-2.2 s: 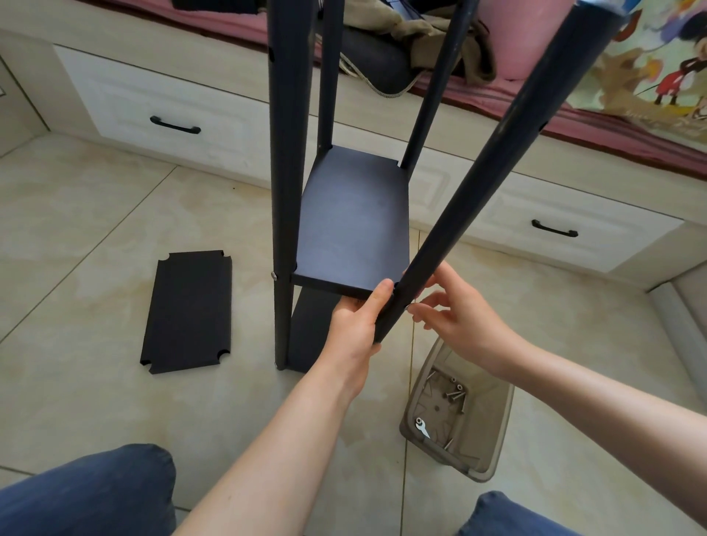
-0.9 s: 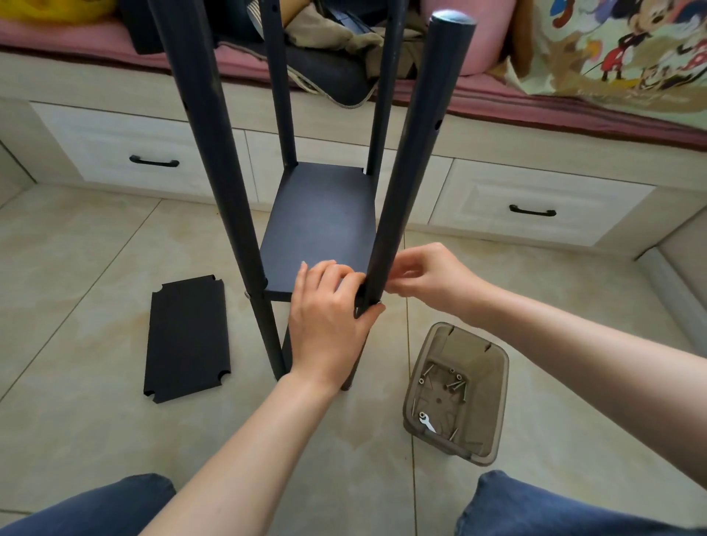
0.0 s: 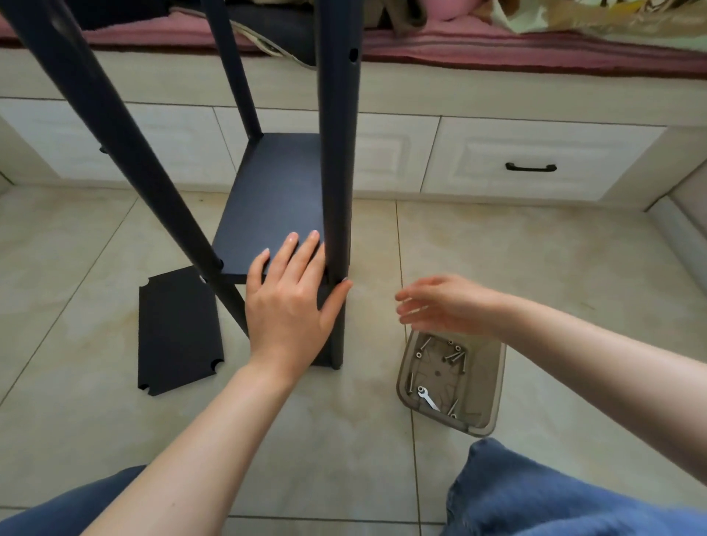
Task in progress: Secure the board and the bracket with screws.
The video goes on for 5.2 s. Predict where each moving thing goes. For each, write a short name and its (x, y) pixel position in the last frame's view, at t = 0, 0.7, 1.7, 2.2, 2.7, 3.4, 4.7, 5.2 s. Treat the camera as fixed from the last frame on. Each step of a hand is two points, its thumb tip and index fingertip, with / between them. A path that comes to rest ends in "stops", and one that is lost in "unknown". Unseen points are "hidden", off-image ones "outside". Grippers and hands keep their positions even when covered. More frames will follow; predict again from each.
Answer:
black metal shelf rack: (282, 204) (301, 208) (297, 204) (278, 203) (211, 194) (138, 227) (150, 307) (147, 308)
left hand: (340, 276)/(318, 249) (340, 271)/(319, 254) (349, 274)/(335, 248) (342, 277)/(338, 245) (271, 263)/(265, 236) (172, 280)/(165, 263) (159, 382)/(147, 374) (153, 378)/(130, 360)
right hand: (404, 291)/(397, 301) (419, 393)/(423, 386) (425, 357)/(429, 357) (376, 300)/(381, 298) (333, 277)/(343, 279) (245, 266)/(257, 270) (190, 336)/(200, 333) (188, 337)/(200, 335)

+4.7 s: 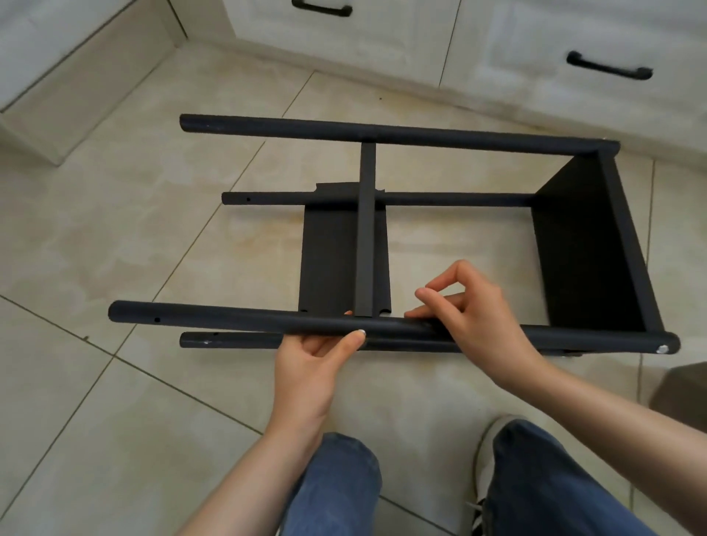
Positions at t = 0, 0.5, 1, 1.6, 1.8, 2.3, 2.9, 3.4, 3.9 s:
left hand: (359, 336)/(341, 318) (362, 333)/(336, 299) (376, 341)/(387, 284) (376, 341)/(384, 282) (374, 343)/(383, 283) (374, 343)/(383, 283) (375, 344)/(384, 285) (377, 347)/(390, 282) (378, 347)/(392, 282)
right hand: (416, 293)/(429, 292) (416, 295)/(429, 295) (412, 299)/(425, 304) (388, 316)/(381, 311) (376, 310)/(376, 313) (367, 321)/(365, 318) (368, 323)/(368, 319) (366, 325)/(370, 327) (366, 324)/(369, 328)

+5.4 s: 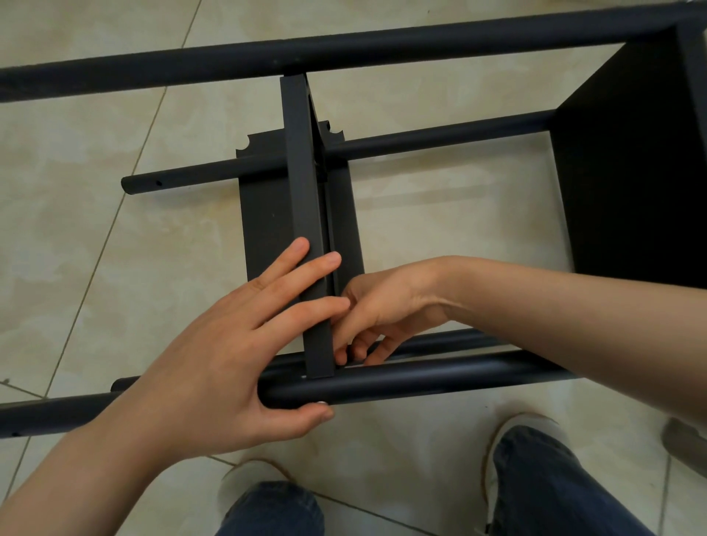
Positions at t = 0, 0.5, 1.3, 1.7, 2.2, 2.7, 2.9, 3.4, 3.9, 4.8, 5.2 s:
black metal shelf rack: (308, 221) (308, 221) (308, 219) (309, 219) (309, 219) (308, 220) (309, 220) (308, 221) (308, 222) (308, 225) (302, 237)
left hand: (337, 406)/(350, 302) (336, 407)/(349, 302) (335, 408)/(348, 304) (335, 409)/(349, 302) (335, 409)/(349, 303) (334, 409)/(350, 304) (336, 409)/(350, 302) (336, 408)/(350, 301) (337, 407)/(350, 301) (339, 409)/(352, 302) (342, 405)/(344, 286)
right hand: (324, 357)/(328, 362) (322, 359)/(328, 367) (319, 357)/(322, 364) (323, 356)/(325, 364) (327, 357)/(331, 365) (325, 356)/(325, 360) (329, 356)/(328, 366) (330, 359)/(332, 366) (324, 358)/(333, 363) (323, 360)/(333, 370) (339, 353)/(333, 364)

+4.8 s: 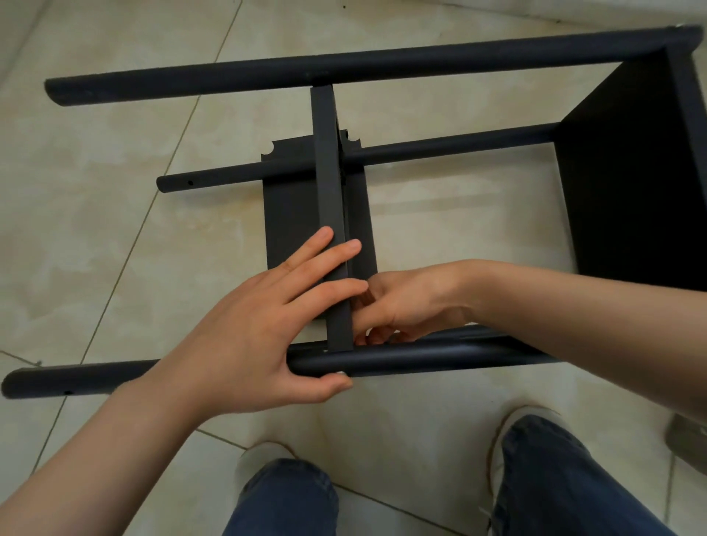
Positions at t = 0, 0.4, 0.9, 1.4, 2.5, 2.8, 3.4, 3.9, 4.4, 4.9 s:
black metal shelf rack: (331, 216) (328, 224) (330, 227) (331, 226) (325, 179) hidden hidden hidden hidden hidden
long silver screw: (341, 374) (341, 372) (341, 371) (341, 367) (381, 243) (486, 258) hidden hidden hidden hidden
left hand: (356, 382)/(369, 287) (359, 377)/(363, 269) (310, 409)/(313, 415) (261, 350)/(279, 337) (122, 186)/(200, 181) unknown
right hand: (340, 342)/(349, 350) (355, 333)/(350, 343) (415, 362)/(398, 342) (423, 356)/(403, 336) (557, 282)/(476, 237) (623, 373)/(557, 271) unknown

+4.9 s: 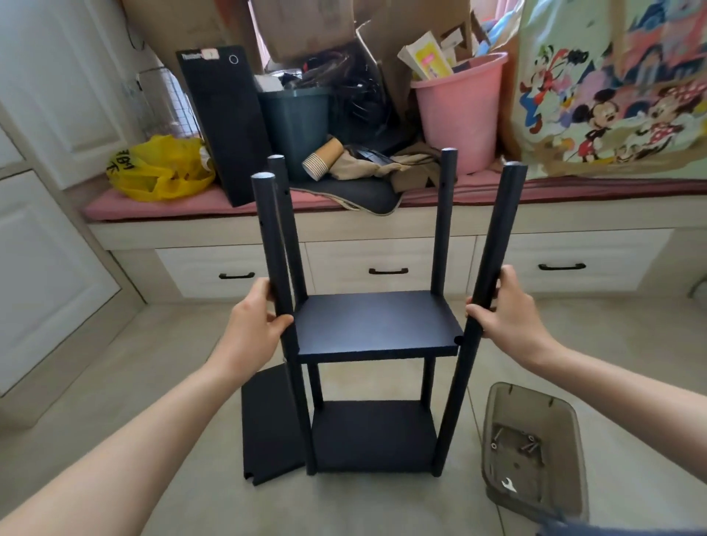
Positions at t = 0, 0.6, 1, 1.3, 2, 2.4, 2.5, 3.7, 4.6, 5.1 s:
black metal shelf rack: (376, 326) (400, 335) (385, 335) (375, 330) (379, 327) (379, 327) (379, 328) (386, 332) (387, 322) (387, 319)
left hand: (287, 316)/(286, 292) (305, 307)/(303, 283) (326, 351)/(300, 305) (413, 431)/(417, 352) (448, 411)/(427, 352) (443, 407)/(422, 354) (443, 407)/(423, 356) (429, 414)/(419, 360) (339, 379)/(319, 385) (412, 365)/(417, 367)
right hand: (468, 307)/(482, 283) (479, 356)/(491, 333) (449, 347)/(460, 332) (431, 344)/(438, 328) (427, 348)/(431, 341) (425, 343)/(429, 334) (425, 346)/(427, 335) (473, 297)/(475, 289) (424, 333)/(422, 308) (422, 335)/(417, 308)

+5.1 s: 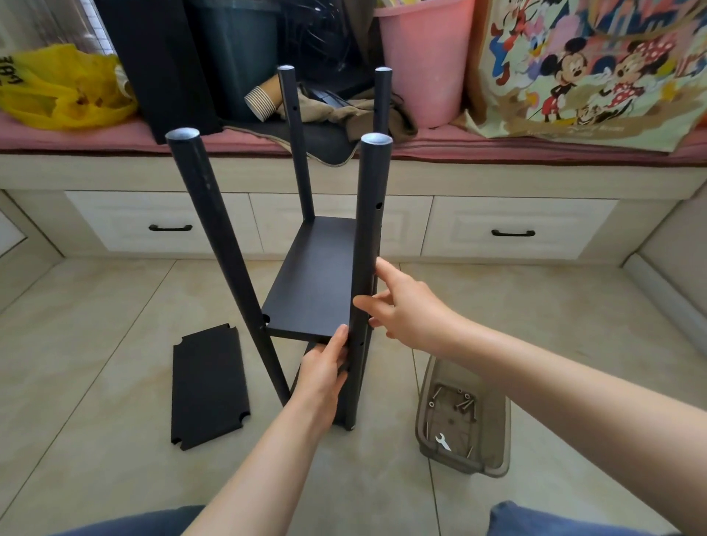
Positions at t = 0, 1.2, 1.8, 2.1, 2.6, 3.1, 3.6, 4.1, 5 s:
black metal shelf rack: (320, 276) (321, 272) (329, 270) (335, 270) (339, 275) (347, 274) (349, 274) (342, 273) (332, 270)
long silver screw: hidden hidden hidden (431, 423) (431, 423) hidden hidden hidden (390, 340)
left hand: (347, 326)/(354, 330) (348, 319)/(357, 324) (356, 314)/(363, 319) (366, 316)/(371, 317) (365, 316)/(372, 315) (363, 321)/(373, 321) (363, 324)/(373, 326) (365, 325)/(370, 319) (367, 326)/(367, 317)
right hand: (354, 294)/(352, 264) (357, 287)/(354, 270) (367, 282)/(367, 262) (412, 293)/(408, 292) (457, 403)/(454, 407) (434, 443)/(425, 432) (433, 442)/(425, 441) (457, 420)/(456, 415) (387, 351)/(388, 345)

